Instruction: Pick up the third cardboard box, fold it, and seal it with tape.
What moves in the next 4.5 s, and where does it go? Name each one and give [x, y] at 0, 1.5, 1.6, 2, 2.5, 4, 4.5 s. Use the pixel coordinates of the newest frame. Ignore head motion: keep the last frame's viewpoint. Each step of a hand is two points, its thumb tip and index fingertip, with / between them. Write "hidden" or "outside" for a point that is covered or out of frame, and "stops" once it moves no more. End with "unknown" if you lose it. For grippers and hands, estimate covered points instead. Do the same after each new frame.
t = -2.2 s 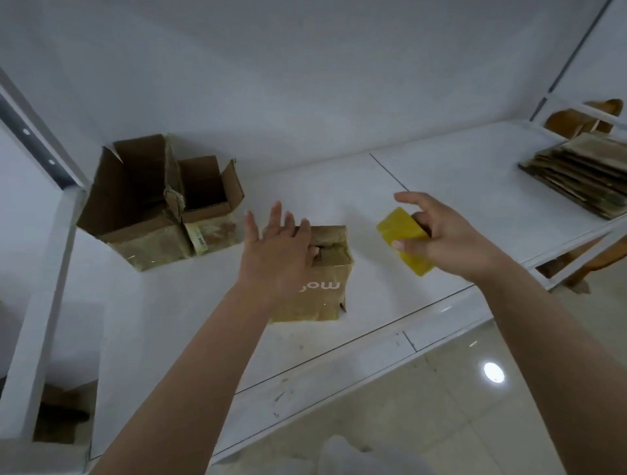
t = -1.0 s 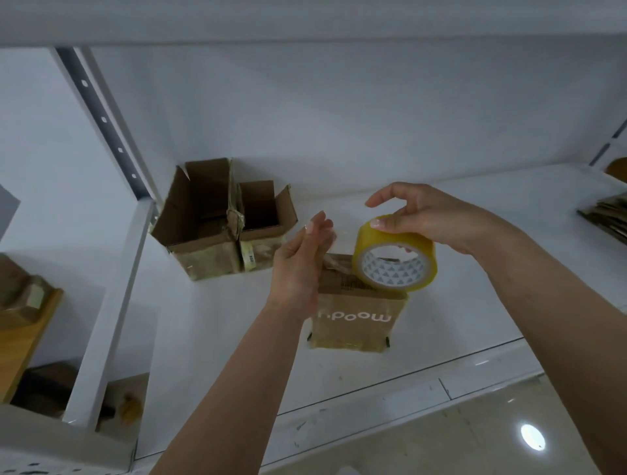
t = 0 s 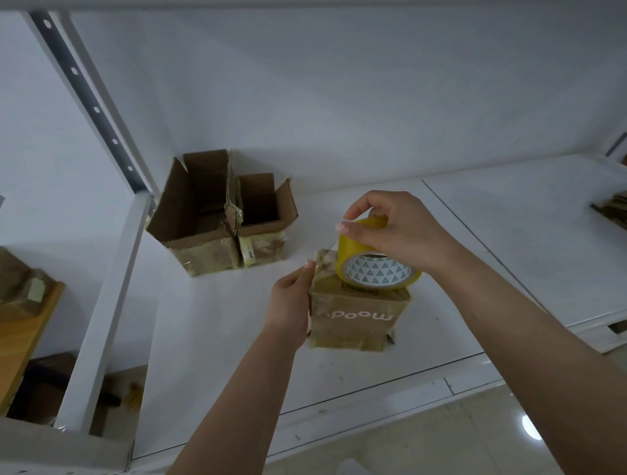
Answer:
small cardboard box with white lettering: [355, 308] [360, 313] [372, 316] [358, 317] [362, 311] [334, 321] [337, 326]
yellow tape roll: [377, 258] [390, 262] [379, 254] [373, 259] [480, 310] [405, 337] [403, 337]
left hand: [309, 262]/[332, 272] [372, 313]/[357, 241] [373, 316]/[358, 250] [353, 317]/[343, 255] [356, 317]/[350, 260] [318, 282]/[321, 253] [275, 354]/[249, 357]
right hand: [335, 221]/[344, 217] [383, 240]/[371, 227] [391, 229]/[377, 238] [367, 219]/[376, 245] [424, 267]/[467, 282] [376, 295]/[398, 318] [377, 293]/[397, 318]

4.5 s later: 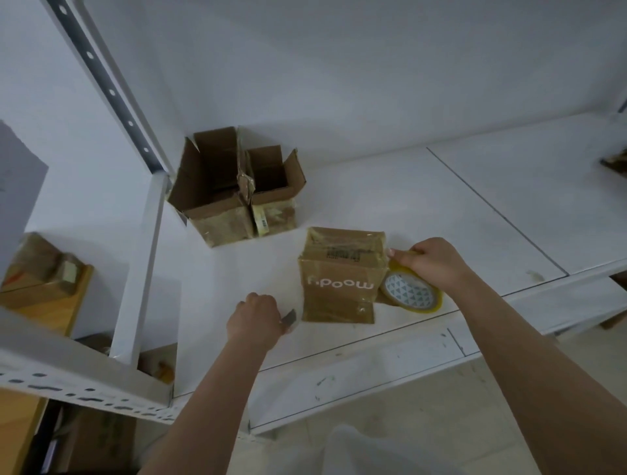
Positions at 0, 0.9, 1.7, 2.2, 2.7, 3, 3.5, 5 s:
small cardboard box with white lettering: [342, 273] [342, 273] [342, 273] [342, 273] [342, 273] [333, 265] [359, 273] [339, 265]
yellow tape roll: [410, 287] [412, 287] [440, 292] [442, 291] [455, 303] [453, 298] [449, 283] [432, 280]
yellow utility knife: [279, 324] [376, 226] [387, 229] [404, 240] [390, 222] [391, 221] [403, 234] [309, 207]
left hand: [292, 310]/[269, 315] [374, 210]/[385, 232] [382, 231]/[378, 254] [392, 237]/[379, 252] [383, 226]/[373, 247] [385, 245]/[372, 233] [385, 269]/[377, 255] [321, 208]/[311, 230]
right hand: [384, 248]/[405, 271] [392, 247]/[405, 271] [401, 256]/[402, 259] [415, 245]/[407, 250] [431, 258]/[429, 265] [434, 252]/[428, 256] [434, 236]/[425, 240] [415, 230]/[403, 239]

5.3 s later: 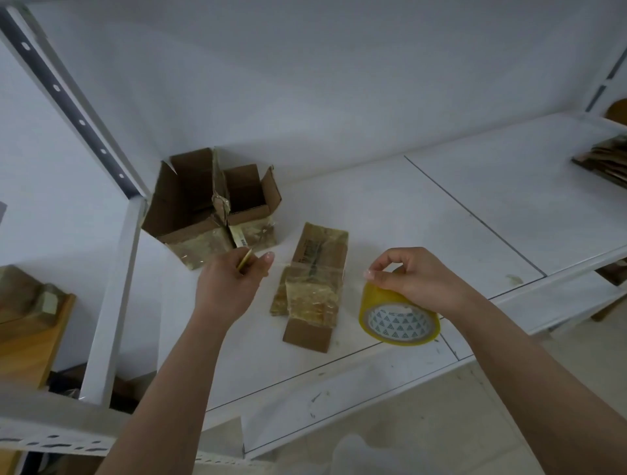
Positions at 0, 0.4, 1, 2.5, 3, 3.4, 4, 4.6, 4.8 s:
small cardboard box with white lettering: [315, 280] [315, 280] [315, 280] [315, 280] [315, 280] [315, 280] [318, 281] [312, 270] [321, 247]
yellow tape roll: [399, 314] [391, 329] [377, 331] [400, 336] [399, 344] [397, 351] [419, 337] [434, 314] [434, 306]
yellow utility knife: [245, 261] [255, 269] [274, 295] [340, 289] [345, 278] [336, 261] [343, 264] [349, 240] [352, 243]
left hand: [265, 249]/[259, 274] [272, 264]/[267, 288] [283, 279]/[284, 315] [350, 279]/[330, 303] [347, 268]/[329, 290] [350, 290]/[328, 286] [343, 294]/[331, 268] [349, 257]/[330, 235] [331, 248]/[342, 236]
right hand: [360, 270]/[368, 273] [351, 287]/[360, 288] [339, 291]/[348, 293] [366, 294]/[363, 298] [373, 295]/[367, 301] [367, 306]/[366, 313] [393, 292]/[390, 297] [402, 271]/[403, 279] [400, 262]/[405, 273]

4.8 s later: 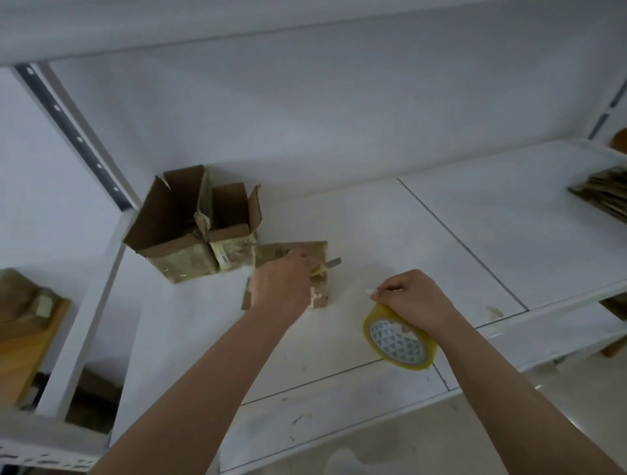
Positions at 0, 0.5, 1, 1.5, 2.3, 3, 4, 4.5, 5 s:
small cardboard box with white lettering: [290, 270] [298, 274] [319, 278] stops
yellow tape roll: [399, 338] [405, 317] [410, 302] [384, 301] [402, 290] [387, 321] [402, 314] [413, 313] [418, 319]
yellow utility knife: [323, 267] [337, 269] [308, 266] [339, 248] [236, 285] [283, 315] [339, 251] [359, 276] [354, 259]
left hand: [301, 271]/[315, 259] [337, 279]/[321, 244] [320, 270]/[327, 251] [366, 252]/[350, 271] [253, 277]/[249, 300] [291, 304]/[298, 334] [341, 248]/[342, 272] [357, 272]/[342, 291] [360, 264]/[342, 285]
right hand: [369, 290]/[372, 302] [373, 273]/[377, 282] [380, 258]/[378, 263] [362, 250]/[356, 265] [357, 264]/[370, 264] [347, 295]/[356, 293] [373, 285]/[365, 284] [373, 283]/[374, 291] [378, 281]/[379, 290]

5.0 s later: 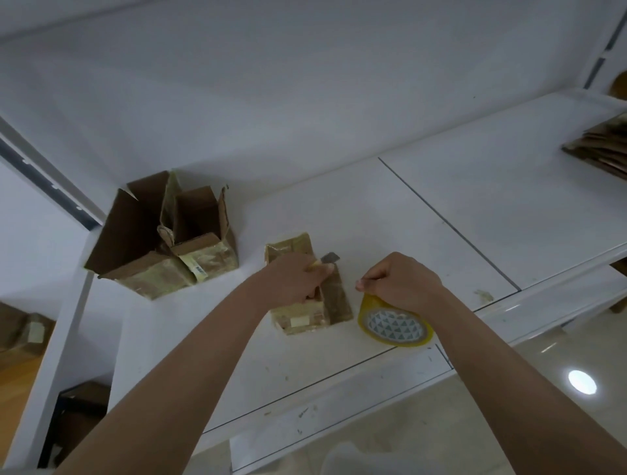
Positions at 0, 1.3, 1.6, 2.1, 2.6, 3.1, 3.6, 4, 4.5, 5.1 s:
small cardboard box with white lettering: [300, 288] [300, 288] [300, 288] [300, 288] [282, 287] [289, 284] [275, 300] [287, 307] [293, 296] [298, 290]
yellow tape roll: [395, 320] [368, 297] [345, 285] [386, 284] [373, 313] stops
yellow utility knife: [320, 262] [304, 277] [276, 299] [200, 335] [184, 353] [159, 385] stops
left hand: [332, 264]/[313, 289] [354, 263]/[350, 283] [347, 278]/[350, 290] [219, 325]/[220, 326] [273, 296]/[275, 275] [288, 309]/[282, 282] [239, 259]/[242, 230] [265, 258]/[284, 238] [275, 252]/[284, 249] [261, 241]/[277, 234]
right hand: [354, 279]/[356, 289] [357, 241]/[349, 244] [356, 248]/[351, 241] [393, 276]/[392, 265] [296, 285]/[294, 275] [307, 305]/[307, 283] [301, 268]/[298, 258] [304, 270]/[302, 255] [305, 258]/[319, 233] [313, 239]/[308, 219]

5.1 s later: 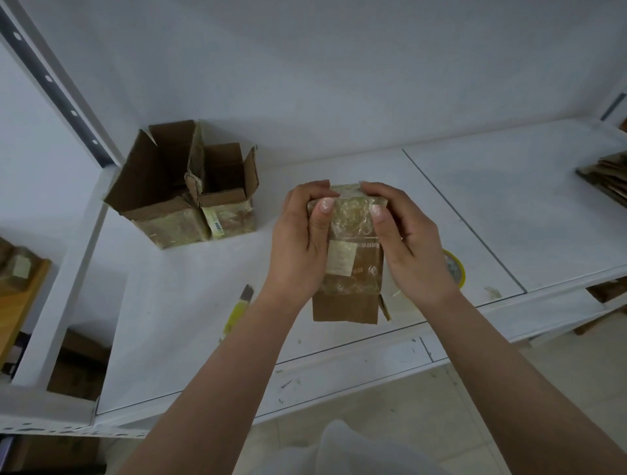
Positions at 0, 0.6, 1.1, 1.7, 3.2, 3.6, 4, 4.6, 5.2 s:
small cardboard box with white lettering: [349, 251] [344, 251] [346, 234] [351, 244] [333, 258] [327, 276] [334, 284] [333, 279] [344, 275]
left hand: [320, 197]/[330, 196] [339, 215]/[337, 210] [356, 222]/[318, 194] [317, 263]/[356, 202] [333, 280]/[337, 245] [300, 212]/[330, 217] [331, 218]/[340, 223] [313, 214]/[319, 216] [317, 209]/[322, 211]
right hand: [375, 203]/[364, 185] [403, 193]/[382, 194] [385, 198]/[365, 219] [392, 186]/[388, 190] [342, 280]/[349, 240] [351, 241]/[343, 218] [351, 241]/[347, 223] [355, 227]/[361, 215] [363, 222]/[355, 215]

